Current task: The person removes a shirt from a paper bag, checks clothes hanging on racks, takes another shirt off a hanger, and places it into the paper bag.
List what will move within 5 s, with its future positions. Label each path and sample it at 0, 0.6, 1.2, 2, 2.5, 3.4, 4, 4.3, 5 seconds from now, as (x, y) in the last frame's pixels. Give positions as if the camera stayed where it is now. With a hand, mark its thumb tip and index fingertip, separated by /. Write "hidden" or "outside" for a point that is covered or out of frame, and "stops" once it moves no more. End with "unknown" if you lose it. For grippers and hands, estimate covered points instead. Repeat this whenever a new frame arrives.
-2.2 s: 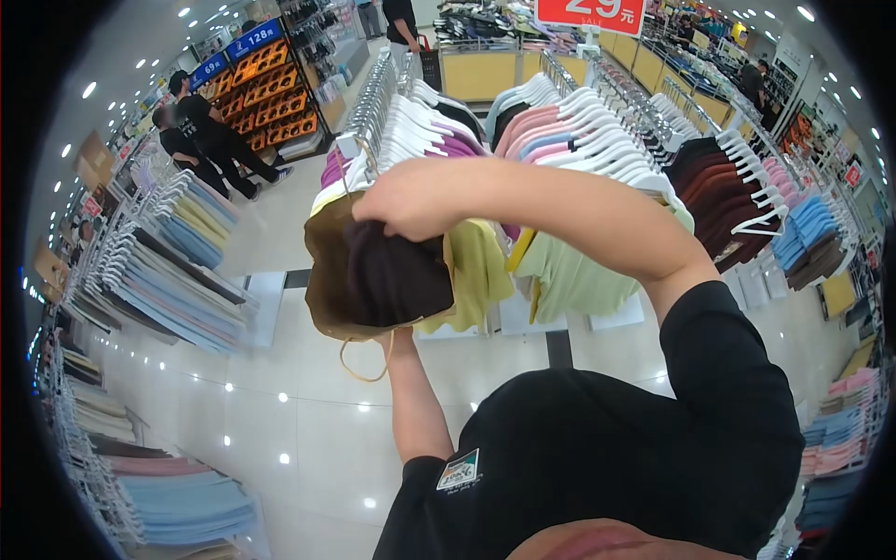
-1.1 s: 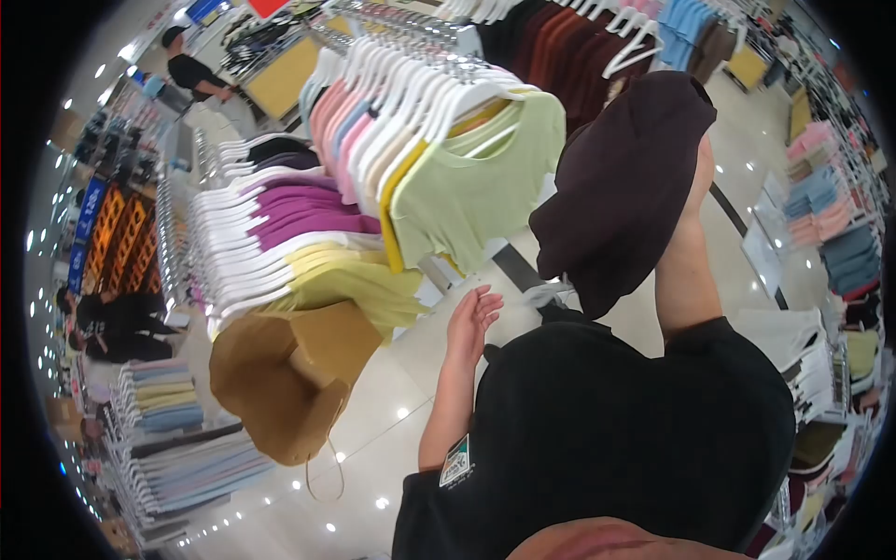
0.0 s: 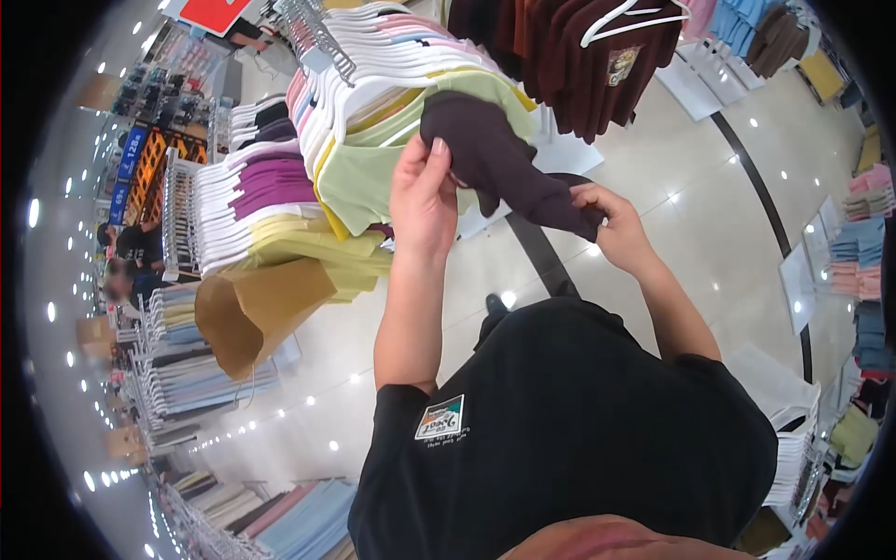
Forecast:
dark purple T-shirt: (497, 161) (484, 145) (487, 158) (526, 211) (509, 199) (448, 159) (460, 171) (472, 191) (574, 168)
left hand: (438, 144)/(449, 121) (436, 103)/(451, 74) (442, 122)/(450, 108) (499, 192)/(509, 144) (468, 185)/(482, 163) (340, 135)/(337, 119) (344, 150)/(351, 137) (376, 158)/(379, 160) (458, 113)/(465, 110)
right hand: (585, 218)/(576, 205) (561, 197)/(562, 163) (529, 160)/(548, 118) (526, 171)/(520, 152) (528, 160)/(522, 146) (615, 72)/(621, 59) (581, 117)/(583, 86) (611, 110)/(607, 97) (704, 121)/(704, 118)

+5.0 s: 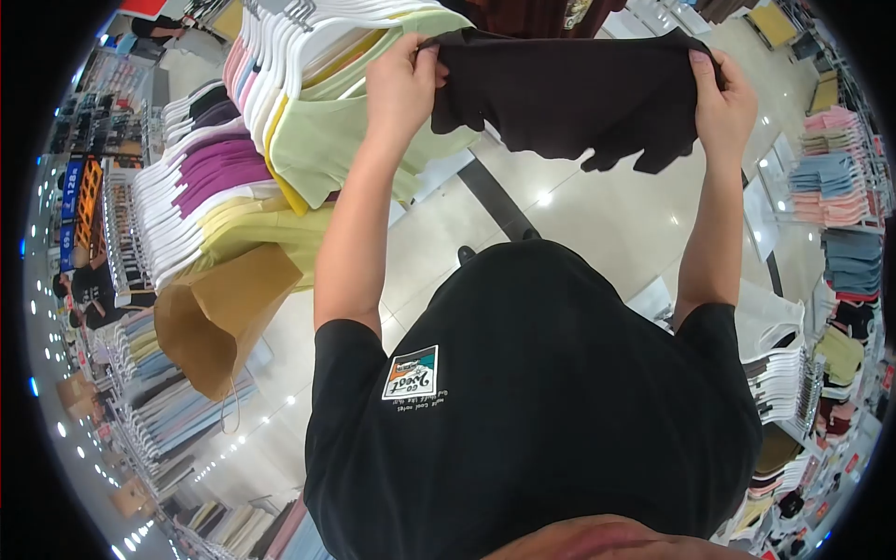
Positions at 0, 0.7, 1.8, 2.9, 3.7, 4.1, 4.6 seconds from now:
dark purple T-shirt: (567, 95) (517, 90) (486, 245) (493, 175) (535, 165) (531, 167) (515, 164)
left hand: (432, 47)/(439, 46) (575, 62)/(575, 60) (529, 225)/(529, 214) (434, 229)/(443, 225) (458, 205)/(457, 196) (412, 179)/(410, 171) (386, 169)/(391, 147)
right hand: (694, 51)/(691, 49) (494, 142)/(486, 118) (557, 161)/(552, 158) (537, 99)/(529, 98) (604, 99)/(595, 101) (608, 114)/(600, 115) (603, 128)/(600, 119)

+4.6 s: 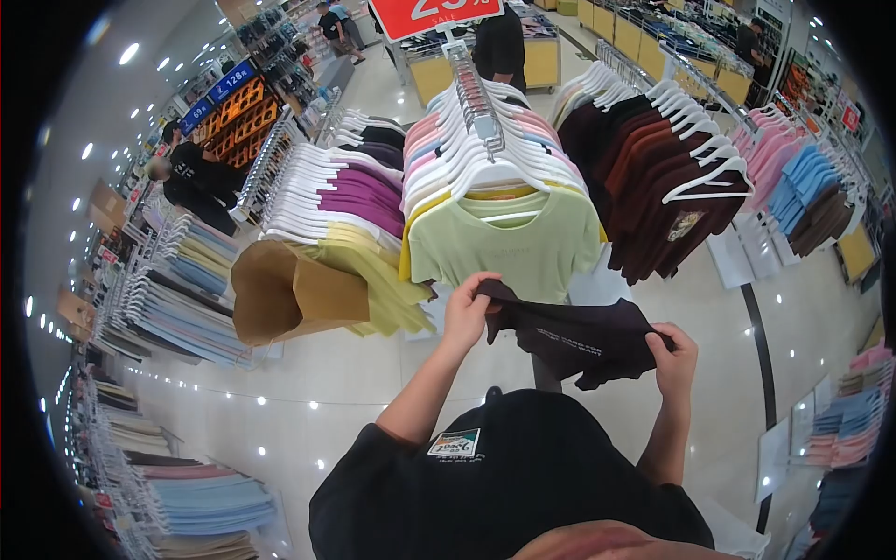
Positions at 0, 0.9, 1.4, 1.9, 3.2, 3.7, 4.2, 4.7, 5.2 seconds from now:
dark purple T-shirt: (574, 336) (621, 329) (654, 277) (656, 244) (615, 285) (553, 290) (530, 321) (519, 332) (527, 299)
white hanger: (711, 182) (711, 182) (711, 182) (711, 182) (715, 179) (645, 283) (606, 309) (593, 304) (601, 294)
left hand: (488, 291)/(499, 279) (529, 281)/(534, 270) (589, 216)/(596, 207) (618, 217)/(621, 216) (581, 265)/(580, 252) (530, 274)/(528, 263) (502, 293)/(500, 287) (497, 305)/(493, 297) (570, 295)/(567, 281)
right hand: (648, 335)/(649, 328) (686, 334)/(687, 325) (717, 294)/(722, 284) (699, 253)/(699, 242) (753, 177)/(750, 172) (683, 274)/(675, 266) (649, 300)/(644, 288) (639, 307)/(636, 305) (621, 304)/(617, 304)

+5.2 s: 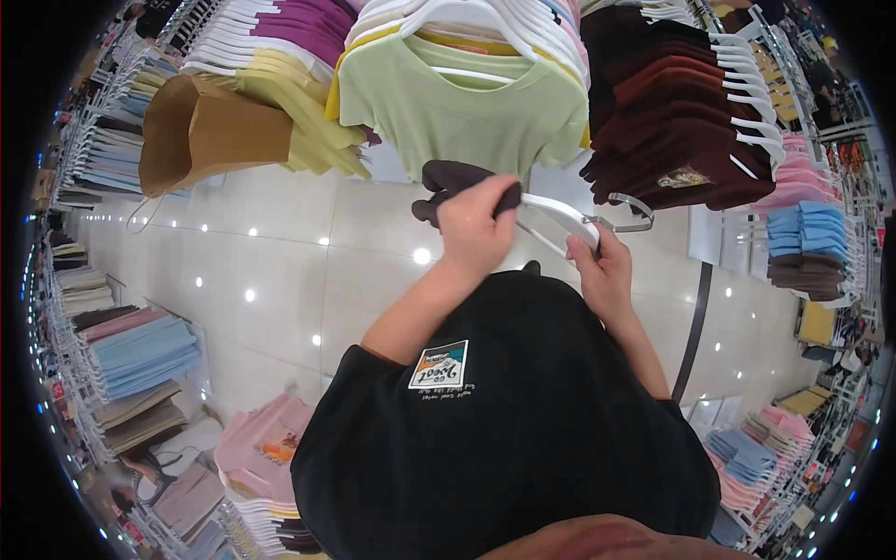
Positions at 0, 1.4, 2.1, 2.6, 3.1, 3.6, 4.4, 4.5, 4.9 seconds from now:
dark purple T-shirt: (451, 185) (590, 212) (579, 184) (563, 196) (559, 190) (566, 173) (607, 185) (612, 187) (621, 196)
white hanger: (549, 216) (655, 194) (683, 176) (680, 179) (674, 171) (612, 115) (634, 123) (641, 129) (665, 149)
left hand: (509, 198)/(511, 180) (591, 166)/(568, 155) (625, 153)/(601, 132) (615, 156)/(588, 136) (601, 153)/(579, 131) (537, 117)/(512, 104) (542, 122)/(528, 108) (549, 126)/(536, 112) (571, 146)/(565, 129)
right hand: (571, 237)/(567, 233) (677, 210)/(676, 208) (577, 233)/(573, 210) (568, 222)/(563, 203) (569, 219)/(570, 208) (648, 203)/(667, 204) (635, 233)/(654, 222) (648, 229)/(669, 213) (698, 205)/(719, 192)

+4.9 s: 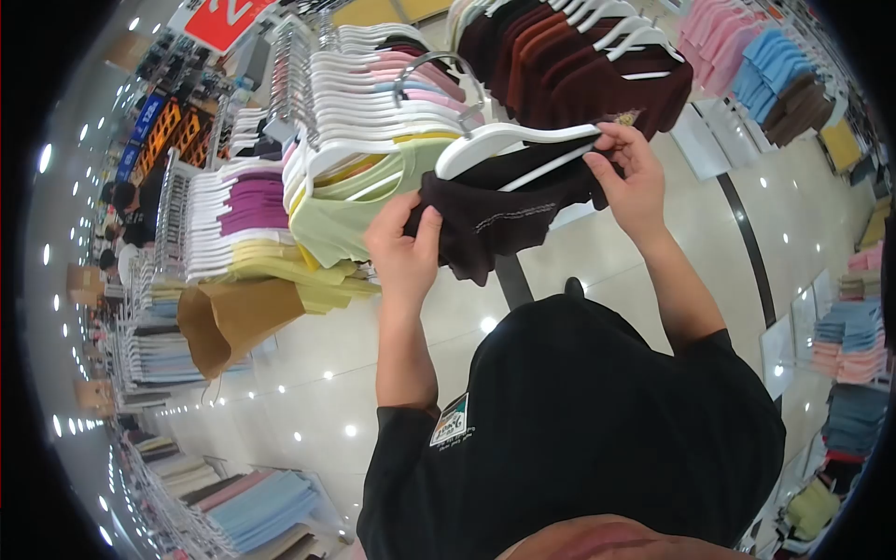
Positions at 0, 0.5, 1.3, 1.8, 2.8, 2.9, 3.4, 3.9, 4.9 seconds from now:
dark purple T-shirt: (504, 210) (510, 237) (510, 216) (534, 211) (543, 206) (546, 206) (577, 197) (591, 183) (671, 125)
white hanger: (511, 144) (518, 175) (547, 150) (528, 164) (525, 160) (527, 161) (554, 162) (575, 144) (666, 68)
left hand: (436, 206)/(425, 197) (462, 220)/(451, 210) (447, 232)/(425, 230) (485, 204)/(476, 198) (462, 194)/(454, 198) (463, 192)/(454, 195) (486, 188)/(480, 186) (514, 161)/(510, 160) (637, 81)/(638, 65)
right hand: (588, 158)/(597, 130) (543, 178)/(544, 158) (579, 137)/(581, 125) (565, 150)/(564, 138) (627, 166)/(629, 145) (631, 169)/(630, 148) (670, 158)/(670, 149) (685, 167)/(694, 155) (714, 99)/(709, 86)

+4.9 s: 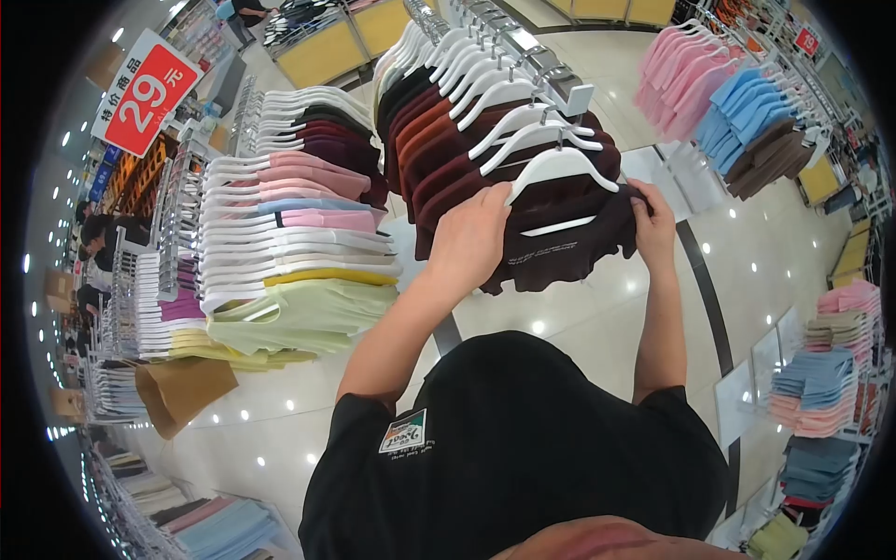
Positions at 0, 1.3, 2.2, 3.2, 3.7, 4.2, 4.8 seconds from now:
dark purple T-shirt: (563, 245) (519, 235) stops
white hanger: (560, 175) (537, 175) stops
left hand: (505, 209)/(508, 188) (431, 330)/(406, 304) (301, 396)/(289, 386) (227, 422)/(231, 415) (260, 401)/(265, 394) (205, 345)/(195, 335) (226, 343)/(224, 336)
right hand: (636, 198)/(631, 181) (603, 244)/(614, 241) (373, 372)/(374, 365) (216, 409)/(206, 402) (227, 384)/(218, 377) (272, 305)/(266, 292) (291, 287)/(286, 282)

